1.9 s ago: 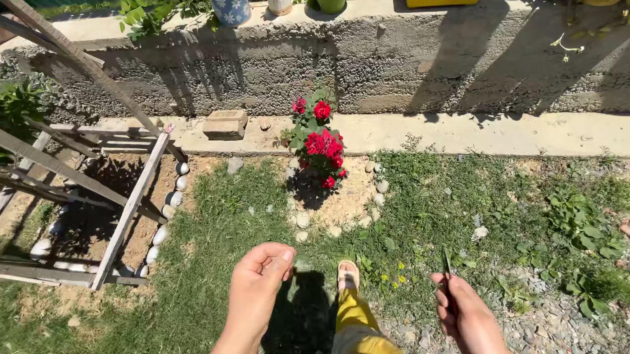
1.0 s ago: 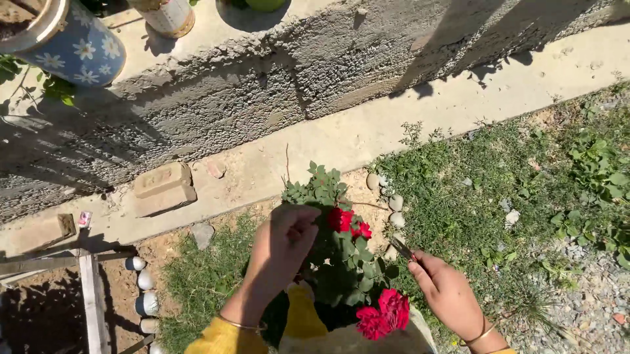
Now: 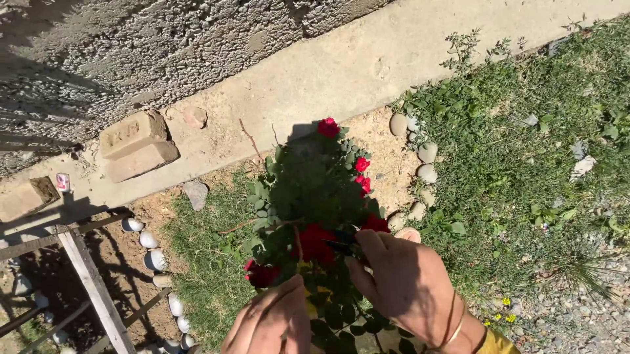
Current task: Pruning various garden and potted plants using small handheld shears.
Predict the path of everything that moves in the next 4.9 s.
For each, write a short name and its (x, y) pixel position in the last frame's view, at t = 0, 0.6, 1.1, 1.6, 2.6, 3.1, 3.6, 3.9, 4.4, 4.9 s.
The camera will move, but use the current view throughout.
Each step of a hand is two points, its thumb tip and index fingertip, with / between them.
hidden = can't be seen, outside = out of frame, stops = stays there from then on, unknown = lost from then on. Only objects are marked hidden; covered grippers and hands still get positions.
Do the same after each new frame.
small red-handled shears: (342, 244) (290, 234) (257, 222) (271, 225) (228, 190) (306, 123) (352, 128) (354, 140) (402, 218) (378, 223)
forked dry rose twig: (298, 246) (218, 251) (244, 251) (256, 261) (261, 243) (300, 196) (323, 192) (331, 218) (328, 214) (330, 200)
left hand: (304, 300)/(298, 295) (197, 276)/(189, 270) (242, 299)/(229, 294) (265, 299)/(248, 299) (278, 298)/(265, 299) (270, 264)/(266, 259) (279, 268)/(275, 266) (327, 293)/(322, 287) (289, 277)/(283, 270) (253, 193)/(264, 179)
right hand: (348, 264)/(363, 245) (293, 246)/(304, 256) (261, 239)/(283, 229) (277, 244)/(283, 243) (229, 211)/(236, 199) (294, 145)/(309, 155) (334, 145)/(340, 155) (337, 163)/(347, 175) (382, 227)/(391, 223) (372, 243)/(373, 254)

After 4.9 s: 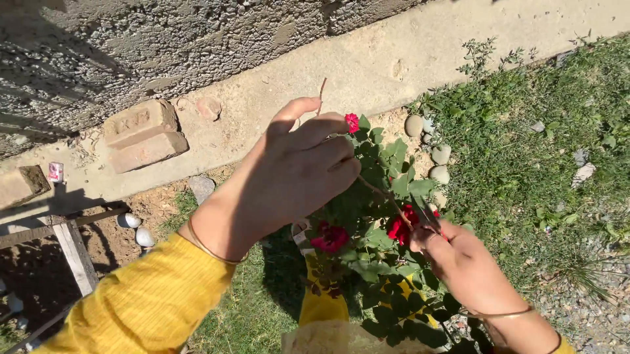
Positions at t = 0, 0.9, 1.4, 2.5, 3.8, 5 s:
small red-handled shears: (428, 218) (420, 206) (378, 201) (394, 236) (459, 206) (349, 220)
forked dry rose twig: (381, 194) (427, 24) stops
curved dry rose twig: hidden (339, 194) (337, 201) (312, 179) (433, 196) (426, 35)
left hand: (335, 176)/(351, 162) (306, 207)/(303, 196) (302, 222)/(299, 213) (279, 202)/(272, 217) (392, 299)/(407, 288) (293, 203)/(289, 201)
right hand: (424, 238)/(422, 249) (435, 193)/(422, 218) (385, 200)/(382, 227) (403, 232)/(396, 260) (434, 226)/(440, 247) (351, 213)/(338, 223)

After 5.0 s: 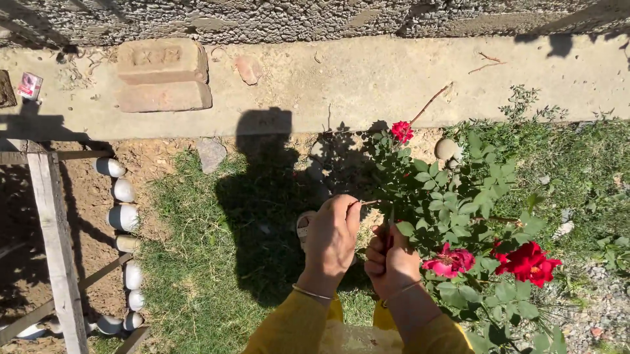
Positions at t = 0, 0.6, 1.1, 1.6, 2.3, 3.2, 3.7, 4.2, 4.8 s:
small red-handled shears: (390, 231) (390, 221) hidden hidden hidden hidden (375, 281) (354, 271) (380, 206)
short thin dry twig: (369, 203) (363, 215) (364, 205) hidden hidden hidden (412, 172) (443, 102) (443, 102)
long dry rose twig: (429, 103) (429, 103) (429, 103) (429, 103) (429, 103) (429, 103) (429, 103) (429, 103) (398, 105)
left hand: (358, 204)/(352, 201) (357, 221)/(353, 221) (349, 202)/(348, 202) (359, 209)/(360, 211) (361, 213)/(357, 219) (362, 235)/(357, 252) (448, 201)/(422, 217) (423, 120)/(407, 115) (402, 108)/(393, 109)
right hand: (393, 224)/(378, 231) (398, 213)/(385, 225) (402, 222)/(386, 235) (410, 223)/(400, 233) (412, 218)/(399, 230) (397, 227)/(384, 234) (382, 264)/(371, 280) (367, 264)/(356, 282) (391, 199)/(372, 199)

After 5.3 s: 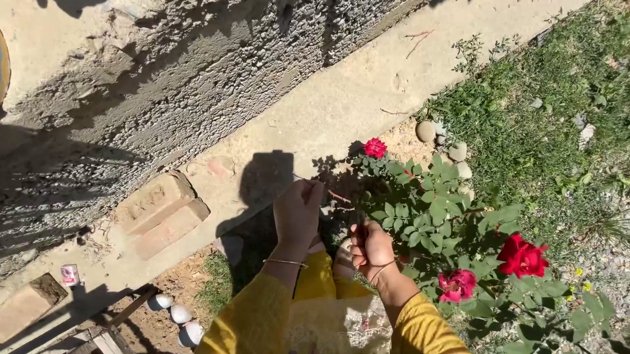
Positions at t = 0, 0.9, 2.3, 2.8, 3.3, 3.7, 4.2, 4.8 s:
small red-handled shears: (360, 228) (363, 227) (369, 240) (341, 237) (284, 208) outside outside outside
long dry rose twig: (338, 196) (348, 204) (348, 143) (376, 90) stops
left hand: (321, 183)/(316, 189) (311, 206)/(312, 213) (316, 156)/(323, 169) (173, 284)/(185, 291) outside outside outside outside
right hand: (366, 220)/(354, 229) (372, 215)/(361, 228) (379, 234)/(362, 251) (355, 232)/(337, 250) (294, 205)/(289, 233) outside outside outside

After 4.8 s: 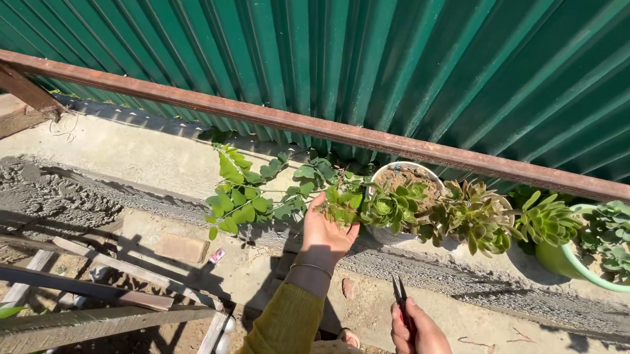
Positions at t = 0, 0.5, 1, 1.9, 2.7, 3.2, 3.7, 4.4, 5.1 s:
small red-handled shears: (401, 297) (370, 262) (316, 215) (313, 216) (312, 203) (321, 223) (411, 336) outside (378, 272)
light green leafy branch: (290, 205) (271, 226) (267, 223) (266, 226) (264, 229) (266, 226) (327, 287) (498, 334) (498, 334)
left hand: (323, 193)/(340, 192) (269, 252)/(273, 259) (244, 248)/(246, 258) (238, 248)/(242, 255) (234, 250)/(238, 256) (237, 254)/(239, 261) (369, 327)/(363, 325) outside/(479, 343) (309, 232)/(313, 234)
right hand: (409, 301)/(397, 317) (378, 262)/(363, 274) (319, 213)/(312, 223) (317, 218)/(308, 226) (316, 203)/(306, 214) (327, 227)/(316, 238) (418, 346)/(399, 351) outside (386, 278)/(376, 289)

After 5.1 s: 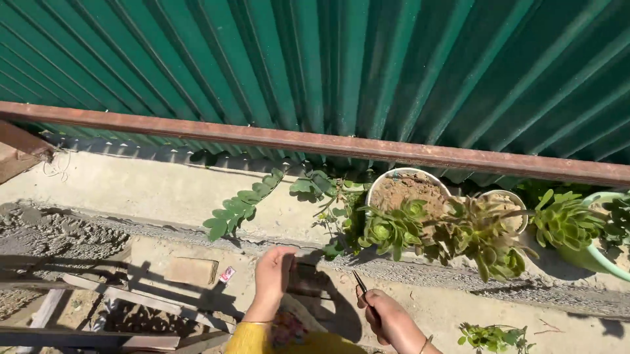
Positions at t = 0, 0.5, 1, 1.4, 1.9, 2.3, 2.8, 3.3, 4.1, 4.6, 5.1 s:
small red-handled shears: (362, 288) (305, 238) (286, 187) (290, 176) (305, 183) (334, 195) (352, 248) (349, 212) (359, 209) (351, 201) (320, 150)
dark green leaf frond: (239, 206) (218, 210) (210, 213) (213, 206) (205, 230) (284, 190) (291, 251) (261, 221) (260, 197) (262, 199) (261, 191)
left hand: (289, 253)/(295, 254) (278, 195)/(266, 185) (268, 194)/(263, 188) (269, 183)/(269, 182) (273, 200)/(271, 200) (300, 207)/(294, 217) (333, 207)/(327, 214) (319, 202)/(317, 210) (318, 193)/(315, 200) (319, 196)/(317, 200) (323, 190)/(318, 196)
right hand: (371, 293)/(363, 307) (313, 242)/(303, 250) (293, 186)/(284, 198) (295, 176)/(288, 184) (308, 186)/(300, 194) (341, 195)/(331, 208) (357, 246)/(355, 253) (350, 213)/(347, 225) (362, 208)/(363, 216) (354, 203)/(357, 212) (325, 168)/(335, 162)

